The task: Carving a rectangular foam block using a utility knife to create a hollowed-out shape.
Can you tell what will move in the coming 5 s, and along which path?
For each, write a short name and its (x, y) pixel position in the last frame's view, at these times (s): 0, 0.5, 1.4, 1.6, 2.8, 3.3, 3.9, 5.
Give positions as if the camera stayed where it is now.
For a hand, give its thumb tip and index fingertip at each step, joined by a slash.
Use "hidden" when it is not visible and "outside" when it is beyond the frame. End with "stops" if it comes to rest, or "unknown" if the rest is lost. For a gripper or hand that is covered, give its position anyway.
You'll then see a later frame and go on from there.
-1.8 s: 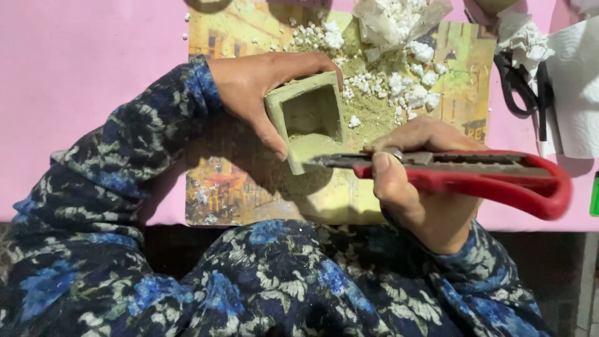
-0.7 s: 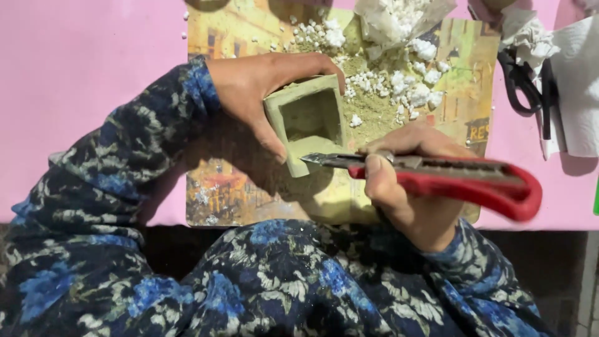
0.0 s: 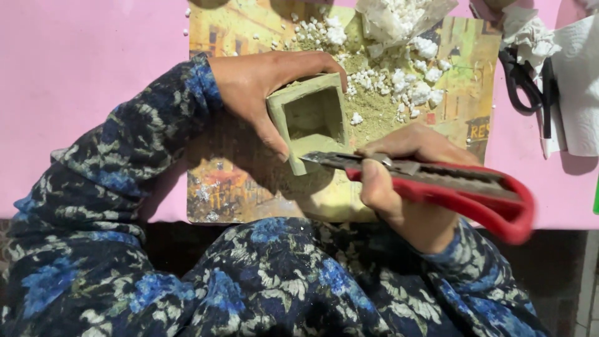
hollow pale green foam block: (309, 122) (309, 124) (309, 126) (311, 125) (309, 128) (310, 126) (310, 125) (286, 55)
red utility knife: (431, 183) (403, 159) (398, 157) (438, 170) (426, 168) (435, 146) (452, 161) (525, 235)
left hand: (283, 153)/(345, 77) (282, 155)/(344, 79) (282, 158)/(346, 85) (282, 158)/(346, 83) (280, 160)/(346, 89) (283, 158)/(348, 83) (284, 157)/(346, 81) (283, 101)/(303, 97)
right hand: (367, 162)/(376, 153) (352, 149)/(367, 138) (347, 149)/(361, 144) (367, 155)/(381, 151) (369, 155)/(379, 149) (380, 141)/(385, 143) (392, 145)/(395, 146) (461, 200)/(470, 186)

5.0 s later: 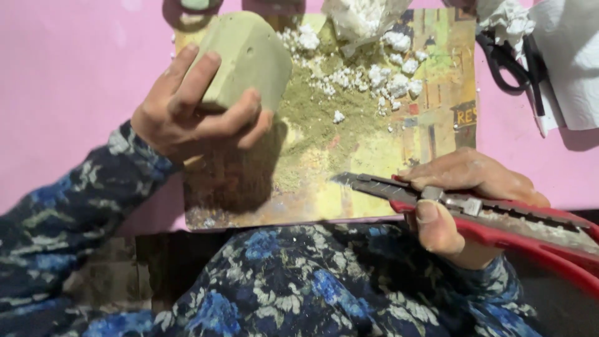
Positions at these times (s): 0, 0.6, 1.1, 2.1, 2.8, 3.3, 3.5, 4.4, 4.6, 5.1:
hollow pale green foam block: (241, 64) (262, 126) (268, 127) (279, 132) (279, 136) stops
red utility knife: (487, 217) (463, 204) (444, 192) (410, 162) (400, 175) (393, 158) (384, 157) (397, 166) (390, 167) (391, 170)
left hand: (247, 110)/(262, 104) (244, 165)/(290, 74) (235, 161)/(312, 77) (281, 91)/(305, 78) (280, 104)/(307, 83) (280, 99)/(302, 83) (282, 107)/(308, 88) (282, 104)/(307, 83) (284, 103)/(308, 81) (283, 104)/(304, 86)
right hand: (423, 189)/(431, 173) (421, 184)/(428, 171) (401, 176)/(405, 170) (361, 152)/(365, 152) (352, 160)/(356, 161) (340, 149)/(350, 153) (348, 151)/(353, 149) (341, 155)/(346, 161) (333, 160)/(342, 155) (335, 156)/(342, 162)

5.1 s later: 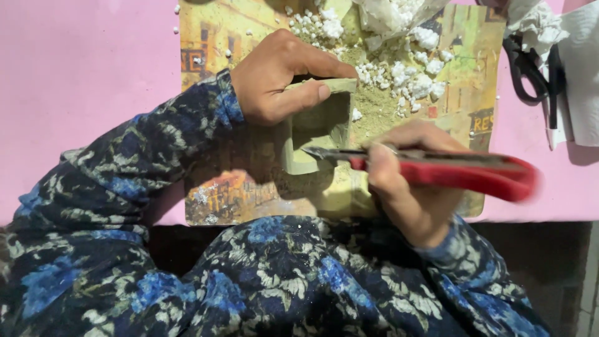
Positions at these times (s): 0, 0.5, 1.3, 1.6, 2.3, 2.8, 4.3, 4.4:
red utility knife: (431, 168) (438, 161) (442, 185) (429, 181) (414, 161) (439, 174) (404, 152) (408, 151)
right hand: (375, 150)/(378, 156) (378, 151)/(385, 149) (391, 165)/(394, 166) (382, 153)/(384, 154) (372, 150)/(375, 150) (386, 160)/(385, 159) (370, 146)/(373, 146) (367, 145)/(371, 144)

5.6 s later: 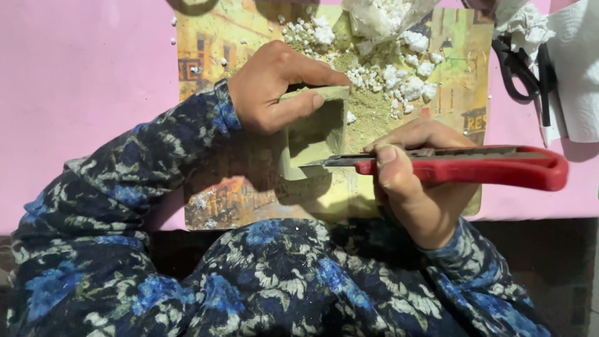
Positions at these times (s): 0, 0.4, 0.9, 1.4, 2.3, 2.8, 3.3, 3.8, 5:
red utility knife: (442, 166) (434, 179) (431, 179) (445, 188) (455, 211) (411, 194) (463, 211) (487, 205) (453, 206)
left hand: (309, 100)/(335, 84) (309, 101)/(335, 84) (313, 99)/(339, 80) (314, 98)/(339, 80) (314, 99)/(337, 80) (314, 98)/(336, 79) (314, 99)/(336, 79) (316, 106)/(338, 83) (326, 113)/(345, 85)
right hand: (393, 157)/(389, 159) (390, 162)/(391, 161) (383, 165)/(383, 164) (388, 165)/(390, 158) (398, 173)/(400, 167) (368, 164)/(381, 155) (427, 191)/(416, 152) (452, 204)/(465, 168) (406, 196)/(408, 168)

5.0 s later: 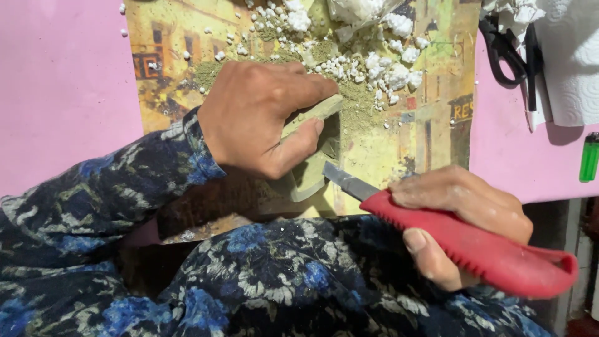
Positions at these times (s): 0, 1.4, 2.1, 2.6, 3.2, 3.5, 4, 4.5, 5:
red utility knife: (454, 236) (439, 206) (444, 211) (418, 202) (422, 208) (419, 203) (393, 216) (440, 214) (446, 238)
left hand: (310, 126)/(331, 92) (311, 125)/(332, 93) (312, 124)/(330, 89) (310, 128)/(330, 93) (310, 128)/(330, 94) (310, 121)/(329, 91) (309, 122)/(328, 92) (302, 123)/(325, 88) (296, 118)/(325, 90)
right hand: (402, 222)/(404, 189) (395, 194)/(390, 171) (388, 196)/(386, 175) (381, 190)/(376, 171) (385, 196)/(382, 177) (380, 192)/(377, 173) (359, 196)/(360, 175) (407, 204)/(407, 174) (404, 214)/(398, 193)

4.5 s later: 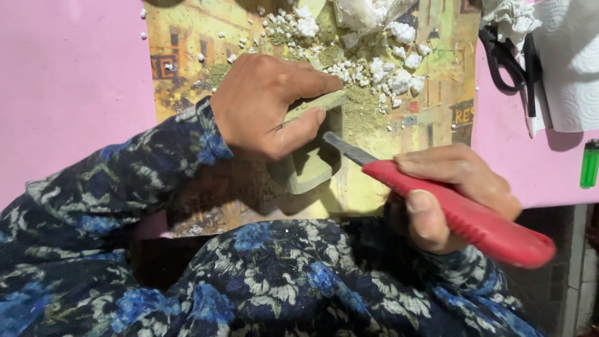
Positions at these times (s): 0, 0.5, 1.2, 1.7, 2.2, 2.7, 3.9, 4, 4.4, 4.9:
hollow pale green foam block: (306, 143) (308, 138) (305, 135) (304, 133) (307, 136) (300, 130) (296, 121) (303, 127) (302, 136) (305, 138)
red utility knife: (442, 201) (447, 222) (435, 191) (408, 174) (408, 181) (471, 209) (481, 183) (473, 188) (473, 202) (449, 191)
left hand: (312, 115)/(334, 84) (307, 110)/(334, 85) (302, 106)/(333, 80) (305, 103)/(332, 77) (305, 108)/(332, 84) (296, 93)/(328, 75) (300, 166)/(262, 100) (292, 176)/(270, 105) (320, 165)/(275, 121) (315, 178)/(288, 126)
right hand: (411, 191)/(411, 164) (407, 200)/(402, 181) (379, 182)/(371, 161) (359, 169)/(355, 154) (357, 176)/(351, 160) (449, 196)/(437, 164) (468, 209)/(483, 175) (443, 197)/(467, 158) (437, 198)/(457, 177) (397, 169)/(422, 163)

